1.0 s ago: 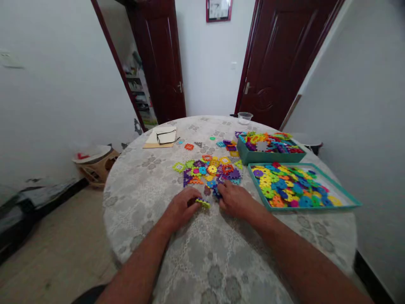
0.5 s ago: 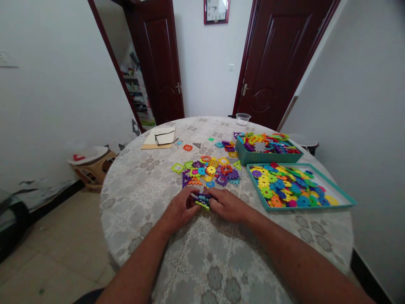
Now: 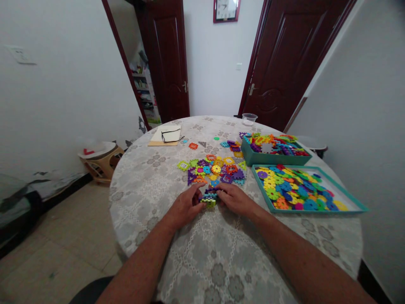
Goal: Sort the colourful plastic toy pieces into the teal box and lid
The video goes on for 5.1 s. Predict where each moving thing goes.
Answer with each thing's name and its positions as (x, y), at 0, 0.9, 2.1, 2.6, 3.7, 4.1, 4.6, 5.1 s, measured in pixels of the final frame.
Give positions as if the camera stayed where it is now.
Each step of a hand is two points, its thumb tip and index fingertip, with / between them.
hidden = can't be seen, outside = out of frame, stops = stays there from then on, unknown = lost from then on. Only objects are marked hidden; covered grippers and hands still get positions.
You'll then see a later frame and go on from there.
stack of green, blue and purple pieces: (209, 198) (209, 202) (217, 187) (258, 140) hidden hidden hidden hidden
stack of grey and purple pieces: hidden hidden hidden hidden hidden (227, 185) (227, 182) (216, 200)
left hand: (202, 205)/(205, 186) (205, 206)/(207, 201) (203, 203)/(206, 193) (202, 203)/(205, 198) (202, 205)/(206, 199) (203, 205)/(206, 200) (203, 203)/(206, 194) (207, 206)/(207, 193)
right hand: (218, 193)/(212, 196) (229, 185)/(230, 184) (219, 193)/(213, 182) (260, 140)/(264, 134) (228, 175)/(232, 167) (225, 187)/(225, 180) (229, 180)/(225, 184) (216, 186)/(212, 193)

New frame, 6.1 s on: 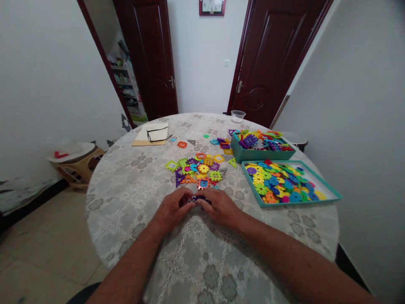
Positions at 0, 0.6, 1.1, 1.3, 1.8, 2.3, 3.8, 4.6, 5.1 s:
stack of grey and purple pieces: (197, 199) (196, 200) (197, 204) (198, 202) (197, 205) (197, 203) (237, 131) hidden hidden
light blue square piece: hidden (214, 194) (216, 191) (200, 198) (198, 200) (198, 201) (238, 130) hidden hidden
orange square piece: (203, 183) (203, 183) (203, 183) (203, 183) (204, 185) (202, 196) (239, 127) hidden hidden
purple triangle piece: (179, 179) (179, 179) (179, 179) (179, 179) (179, 179) (179, 179) (179, 179) (179, 179) (189, 184)
left hand: (194, 204)/(193, 198) (194, 204)/(193, 201) (194, 208)/(196, 202) (194, 207)/(196, 200) (195, 208)/(198, 200) (192, 207)/(196, 188) (190, 208)/(196, 200) (176, 191)/(179, 180) (185, 198)/(187, 192)
right hand: (198, 202)/(192, 199) (217, 192)/(217, 186) (219, 196)/(217, 195) (209, 200)/(206, 204) (209, 191)/(206, 188) (210, 197)/(206, 199) (241, 131)/(238, 126) (220, 166)/(216, 165) (215, 184)/(215, 180)

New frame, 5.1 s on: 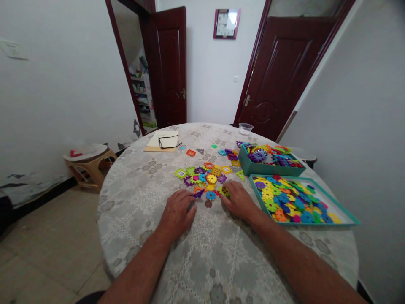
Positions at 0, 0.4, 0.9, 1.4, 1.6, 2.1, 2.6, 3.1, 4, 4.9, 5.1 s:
lime green square piece: (222, 193) (225, 188) (211, 210) (210, 219) stops
purple triangle piece: (198, 193) (203, 204) (201, 203) (191, 195) (190, 195) (188, 196) (188, 196) (188, 197) (189, 197) (192, 198) (194, 199)
red triangle piece: (217, 193) (217, 193) (216, 195) (214, 196) (216, 195) (210, 191) (198, 186) (200, 189) (227, 182) (225, 181) (217, 187)
orange triangle piece: (197, 190) (197, 190) (197, 190) (197, 190) (197, 190) (197, 190) (197, 190) (194, 192) (222, 182) (219, 181) (211, 185)
left hand: (194, 207)/(196, 201) (196, 211)/(198, 207) (195, 208)/(198, 201) (187, 200)/(190, 193) (185, 199)/(188, 193) (182, 195)/(185, 191) (182, 195)/(186, 189) (182, 196)/(186, 190) (184, 196)/(186, 191) (186, 197)/(188, 192) (187, 198)/(190, 192)
right hand: (224, 195)/(224, 191) (231, 187)/(224, 187) (212, 200)/(208, 198) (217, 200)/(212, 194) (218, 200)/(215, 195) (207, 195)/(209, 196) (198, 193)/(198, 185) (198, 194)/(199, 191) (223, 184)/(227, 185) (214, 187)/(220, 193) (204, 192)/(207, 194)

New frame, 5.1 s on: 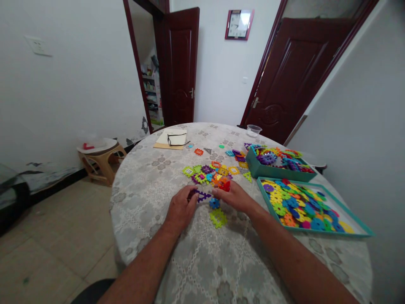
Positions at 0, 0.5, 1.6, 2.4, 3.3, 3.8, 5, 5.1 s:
lime green square piece: (218, 218) (218, 218) (218, 218) (218, 218) (213, 210) (211, 204) (201, 196) (200, 196)
purple triangle piece: (202, 196) (210, 204) hidden hidden hidden hidden hidden hidden
red triangle piece: (225, 186) (222, 196) hidden hidden hidden hidden hidden hidden
yellow round gear: (218, 177) (218, 177) (218, 177) (218, 177) (218, 177) (218, 177) (282, 193) hidden
left hand: (196, 195)/(199, 189) (202, 197)/(203, 191) (200, 201)/(203, 199) (212, 218)/(214, 210) (210, 213)/(211, 209) (203, 208)/(207, 204) (197, 199)/(199, 192) (197, 199)/(199, 192)
right hand: (213, 190)/(216, 192) (214, 208)/(217, 209) (270, 131)/(269, 131) (223, 202)/(218, 197) (217, 207)/(214, 206) (223, 186)/(221, 174) (285, 188)/(284, 185) (285, 189)/(282, 185)

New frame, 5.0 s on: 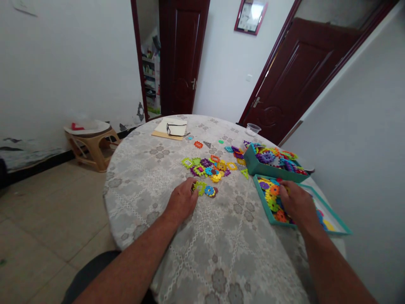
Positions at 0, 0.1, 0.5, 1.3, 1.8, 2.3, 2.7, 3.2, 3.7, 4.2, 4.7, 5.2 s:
lime green square piece: (200, 187) (199, 187) (203, 188) (210, 197) (208, 196) (199, 185) (197, 184) (199, 183) stops
blue round gear: (209, 191) (209, 191) (209, 191) (209, 191) (209, 190) (249, 186) hidden hidden hidden hidden hidden hidden
small brown gear: (215, 191) (215, 191) (215, 191) (215, 191) (215, 191) (215, 191) (215, 191) (214, 195) (221, 197) (233, 196) hidden hidden
left hand: (196, 190)/(198, 184) (195, 190)/(198, 184) (200, 190)/(200, 190) (205, 197)/(206, 198) (204, 197)/(203, 199) (196, 187)/(195, 190) (194, 185)/(194, 190) (196, 184)/(194, 188) stops
right hand: (281, 186)/(279, 184) (281, 188)/(278, 184) (221, 196)/(219, 187) (217, 195)/(211, 192) (211, 195)/(214, 194) (248, 190)/(246, 187) (262, 190)/(259, 183) (214, 201)/(211, 197) (221, 204)/(218, 201) (235, 201)/(232, 200) (293, 187)/(291, 182) (261, 198)/(257, 195)

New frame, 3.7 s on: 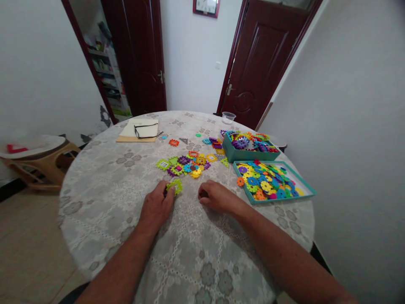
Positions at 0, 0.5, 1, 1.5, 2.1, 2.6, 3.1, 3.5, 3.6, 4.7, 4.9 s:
lime green square piece: (175, 187) (175, 186) (175, 186) (175, 186) (174, 185) (174, 185) (174, 186) (174, 187) (175, 188) (202, 178) (202, 178)
small brown gear: (202, 193) (221, 187) hidden hidden hidden hidden hidden hidden hidden hidden hidden
left hand: (172, 188)/(172, 193) (173, 187)/(172, 191) (174, 187)/(172, 191) (174, 186)/(171, 190) (174, 186)/(170, 189) (175, 186)/(170, 188) (174, 186)/(170, 190) (173, 188)/(171, 193) (174, 188)/(173, 193) (200, 177)/(198, 182) (200, 179)/(198, 183)
right hand: (202, 200)/(200, 198) (215, 195)/(212, 194) (266, 167)/(264, 163) (241, 184)/(237, 181) (244, 178)/(241, 179) (252, 173)/(248, 168) (220, 199)/(216, 199) (217, 202)/(213, 204) (217, 200)/(212, 200) (219, 177)/(214, 168) (208, 143)/(208, 138)

